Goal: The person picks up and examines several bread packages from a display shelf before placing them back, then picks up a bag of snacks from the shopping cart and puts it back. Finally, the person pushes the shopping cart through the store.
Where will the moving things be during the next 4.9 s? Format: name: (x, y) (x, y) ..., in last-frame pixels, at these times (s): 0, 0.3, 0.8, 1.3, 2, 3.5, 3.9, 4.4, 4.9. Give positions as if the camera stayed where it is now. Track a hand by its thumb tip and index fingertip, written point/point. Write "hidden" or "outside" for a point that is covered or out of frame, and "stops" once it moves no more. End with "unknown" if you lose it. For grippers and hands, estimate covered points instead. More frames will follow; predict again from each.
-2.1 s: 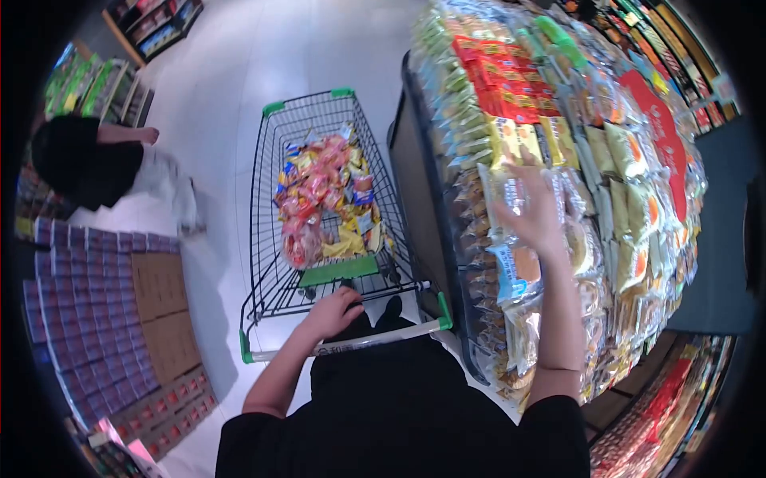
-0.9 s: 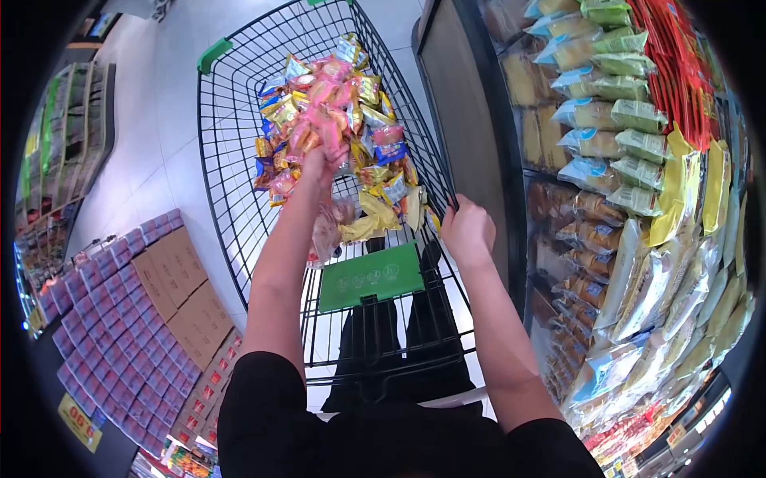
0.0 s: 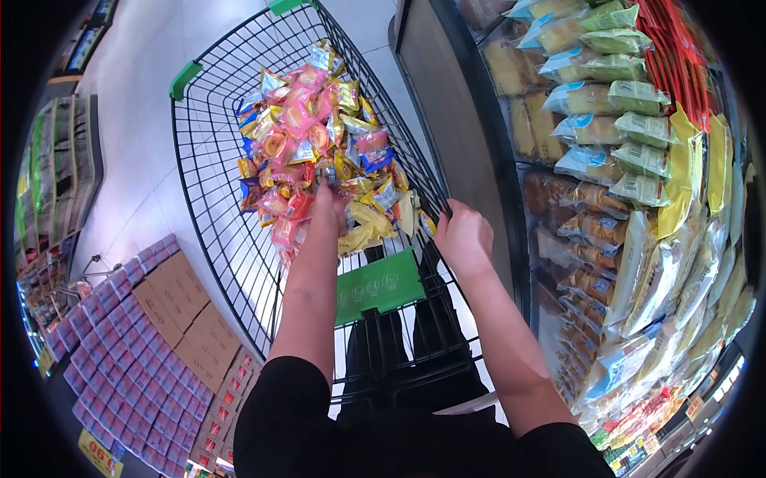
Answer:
shopping cart with green trim: (323, 209) (326, 207) (325, 209) (327, 207) (327, 203) (318, 247) stops
clear pack of orange bread: hidden hidden hidden hidden hidden outside outside outside (642, 462)
left hand: (324, 177)/(335, 176) (315, 182)/(328, 181) (333, 191)/(341, 197) (327, 201)/(318, 199) unknown
right hand: (444, 218)/(449, 206) (443, 220)/(448, 206) (446, 218)/(450, 205) (450, 217)/(449, 204) (446, 214)/(447, 203) outside outside/(632, 473) (633, 466)/(632, 459) outside/(635, 462)

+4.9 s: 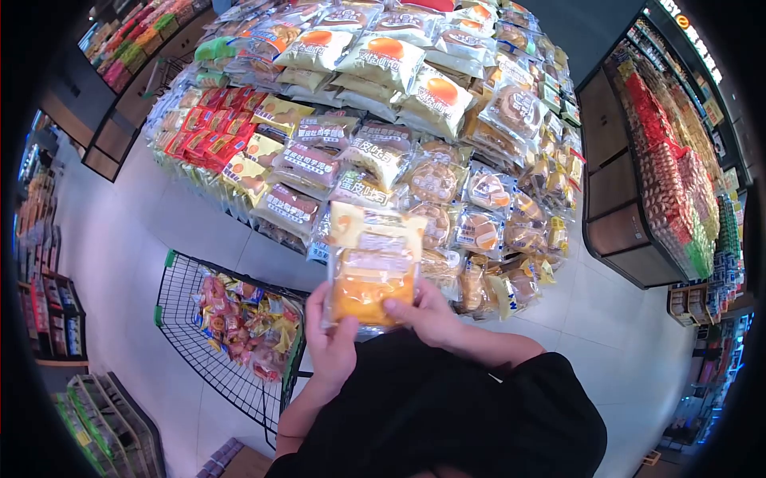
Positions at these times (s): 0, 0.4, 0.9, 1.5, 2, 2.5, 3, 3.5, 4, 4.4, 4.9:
shopping cart with green trim: (239, 335) (239, 335) (249, 334) (255, 336) (265, 344) (260, 353) (256, 340) (250, 332) (251, 331) (251, 327) (245, 330)
clear pack of orange bread: (373, 268) (583, 89) (527, 76) (515, 74) hidden hidden hidden hidden hidden hidden hidden
left hand: (338, 312)/(321, 284) (336, 328)/(327, 311) (327, 354)/(331, 350) (326, 355)/(330, 353) (326, 371)/(332, 367) (291, 393)/(297, 394) (252, 357)/(254, 357) (247, 326)/(237, 321) (260, 328)/(257, 322) (282, 329)/(274, 318) (275, 327)/(272, 322)
right hand: (382, 308)/(374, 277) (600, 111)/(590, 106) (541, 78)/(534, 81) (545, 85)/(543, 89) (580, 107)/(579, 103) (280, 371)/(271, 359) (275, 337)/(274, 335) (274, 329)/(271, 328) stops

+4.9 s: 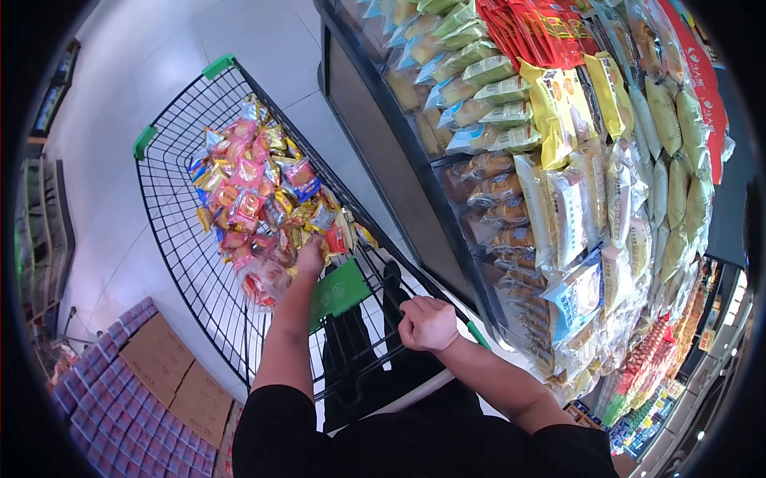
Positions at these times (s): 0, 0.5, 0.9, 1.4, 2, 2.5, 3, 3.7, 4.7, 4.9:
shopping cart with green trim: (275, 233) (284, 252) (279, 274) stops
yellow bread packet: (315, 237) (311, 252) (394, 344) (448, 407) (431, 423) (423, 433) (620, 246) (615, 123) stops
yellow bread packet: (317, 265) (319, 268) (363, 335) (404, 398) (375, 405) (355, 412) (361, 409) (365, 428) (390, 439) (400, 422)
left hand: (321, 249)/(321, 241) (307, 296)/(306, 295) outside outside outside outside outside outside outside outside
right hand: (409, 315)/(410, 314) (412, 334)/(418, 336) (444, 414)/(389, 403) outside outside outside (644, 402)/(683, 347) (650, 178)/(659, 152) outside outside

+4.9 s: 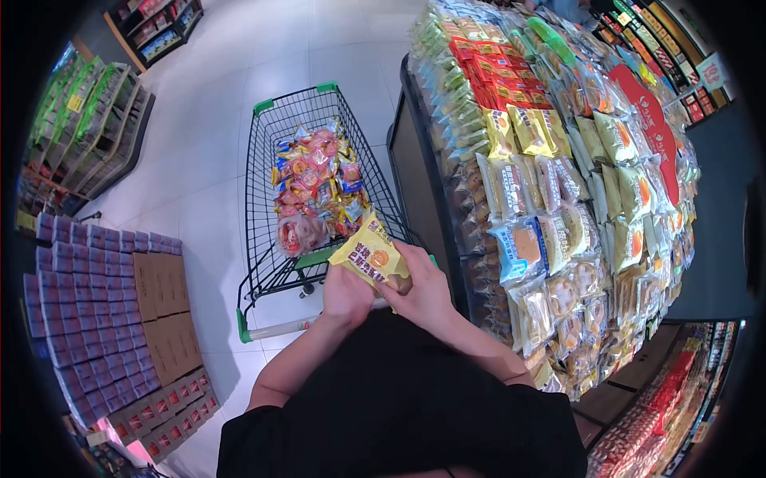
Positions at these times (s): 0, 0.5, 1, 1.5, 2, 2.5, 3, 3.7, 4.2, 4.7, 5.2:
shopping cart with green trim: (321, 209) (321, 209) (323, 207) (323, 209) (312, 211) (306, 190) (322, 177) (329, 184) (317, 199) stops
yellow bread packet: (371, 255) (448, 169) (510, 123) (510, 130) (505, 126) stops
cream bread packet with orange bun picture: hidden hidden hidden hidden (371, 222) (371, 222) (371, 222) (368, 212) (350, 191) (364, 208) (447, 232)
left hand: (338, 250)/(366, 237) (358, 271)/(363, 257) (357, 294)/(361, 283) (352, 295)/(357, 286) (348, 298)/(352, 290) (314, 251)/(310, 253) (357, 219)/(352, 223) (369, 209)/(365, 210) (353, 178)/(352, 182) (407, 210)/(403, 222) (406, 243)/(409, 223)
right hand: (381, 287)/(396, 243) (459, 189)/(480, 165) (504, 128)/(526, 124) (503, 130)/(532, 119) (474, 139)/(500, 118) (376, 200)/(391, 177) (382, 192)/(392, 179) (386, 181)/(400, 166) (382, 183)/(398, 151) (385, 220)/(394, 178) (487, 248)/(473, 225)

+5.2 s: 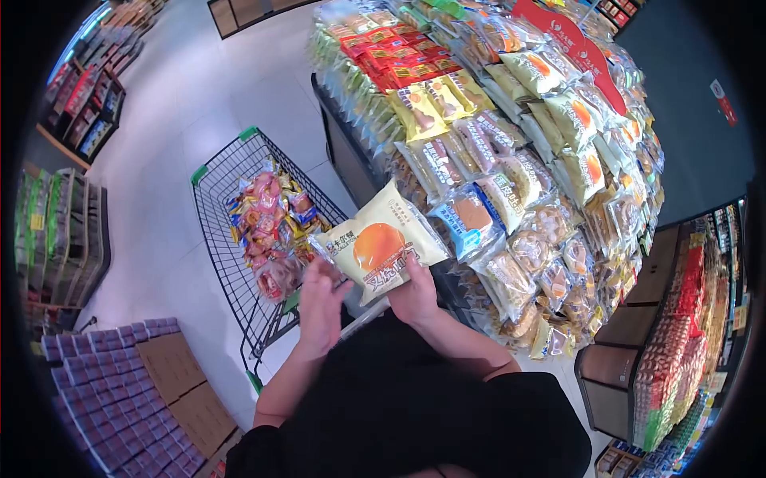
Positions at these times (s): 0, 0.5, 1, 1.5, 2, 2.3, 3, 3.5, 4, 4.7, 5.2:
cream bread packet with orange bun picture: (379, 245) (365, 265) (364, 287) (514, 186) (597, 157) (596, 153) (601, 157) stops
left hand: (325, 279)/(326, 258) (344, 292)/(341, 268) (368, 302)/(359, 272) (366, 303)/(370, 280) (348, 306)/(351, 294) (351, 306)/(355, 296) (350, 301)/(353, 292) (343, 306)/(348, 297) (347, 305)/(352, 295) (343, 304)/(348, 295) (349, 295)/(355, 288)
right hand: (406, 256)/(391, 235) (404, 271)/(385, 255) (388, 319)/(365, 263) (520, 215)/(549, 162) (592, 168)/(612, 138) (590, 156)/(608, 131) (586, 174)/(610, 136) (548, 154)/(544, 131) (450, 246)/(430, 231) (445, 233)/(431, 205) (466, 228)/(451, 200)

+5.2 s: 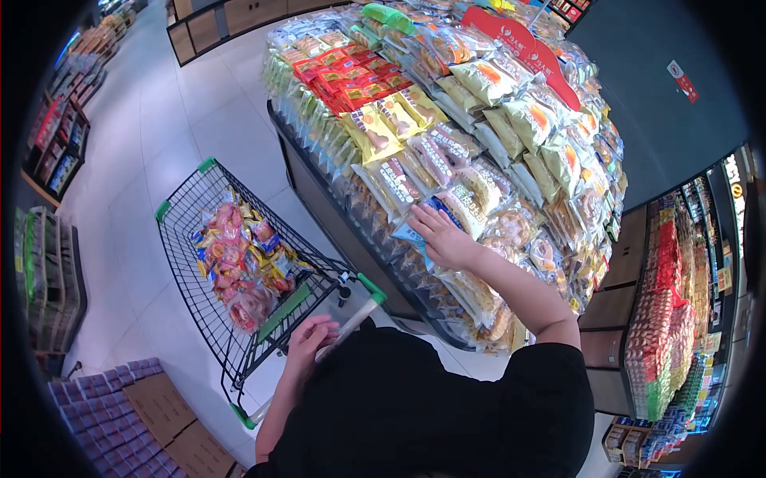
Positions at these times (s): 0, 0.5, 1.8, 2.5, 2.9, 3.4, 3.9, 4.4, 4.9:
shopping cart with green trim: (249, 281) (249, 281) (249, 281) (249, 281) (249, 281) (249, 281) (249, 281) (249, 281) (235, 264)
blue and clear bread packet: (429, 227) (427, 240) (445, 220) (435, 218) (440, 222) (435, 228) (437, 236) stops
left hand: (323, 326)/(327, 318) (420, 250)/(420, 250) (433, 222)/(434, 234) (421, 235)/(426, 238) (424, 222)/(421, 225) (416, 220)/(418, 223) (390, 234)/(390, 230) (269, 321)/(271, 316) (257, 306)/(256, 302)
right hand: (431, 245)/(413, 220) (437, 238)/(430, 209) (468, 206)/(458, 185) (432, 229)/(434, 199) (478, 171)/(480, 147) (474, 186)/(472, 158) (441, 186)/(438, 177) (388, 329)/(371, 312) (275, 311)/(272, 303)

